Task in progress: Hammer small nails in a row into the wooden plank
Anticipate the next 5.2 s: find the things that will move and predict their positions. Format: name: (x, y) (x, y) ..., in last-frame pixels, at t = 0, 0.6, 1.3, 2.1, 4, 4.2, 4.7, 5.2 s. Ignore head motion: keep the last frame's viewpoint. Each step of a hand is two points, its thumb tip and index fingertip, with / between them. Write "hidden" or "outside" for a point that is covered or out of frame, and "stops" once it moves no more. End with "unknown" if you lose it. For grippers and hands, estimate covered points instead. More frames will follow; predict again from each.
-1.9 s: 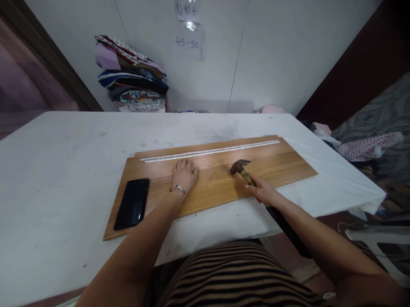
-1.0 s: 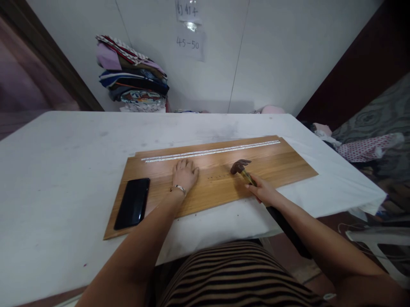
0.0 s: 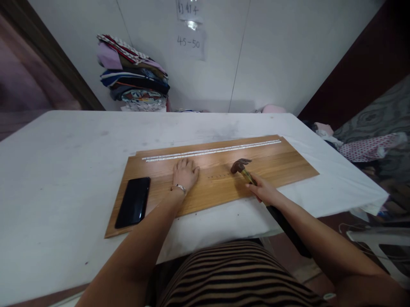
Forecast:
claw hammer with yellow and black handle: (270, 208) (271, 208) (271, 209) (270, 208) (201, 193) (200, 201) (207, 203) (209, 203)
left hand: (197, 168)/(194, 164) (197, 168)/(194, 164) (197, 168)/(194, 164) (197, 168)/(193, 164) (221, 153)/(220, 163) (225, 161)/(223, 172) (232, 169)/(229, 176) (232, 171)/(228, 177)
right hand: (246, 184)/(241, 176) (246, 184)/(242, 175) (245, 185)/(241, 176) (244, 185)/(241, 176) (257, 154)/(253, 147) (259, 153)/(259, 148) (260, 156)/(262, 156) (260, 156)/(261, 156)

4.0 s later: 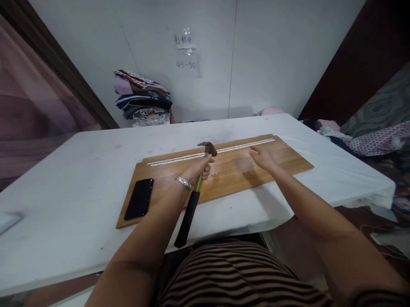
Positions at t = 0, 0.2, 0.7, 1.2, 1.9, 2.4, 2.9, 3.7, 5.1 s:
claw hammer with yellow and black handle: (197, 189) (195, 196) (202, 198) stops
left hand: (212, 153)/(213, 162) (217, 159)/(216, 170) (224, 167)/(222, 173) stops
right hand: (249, 152)/(246, 147) (253, 152)/(253, 147) (255, 155)/(258, 155) stops

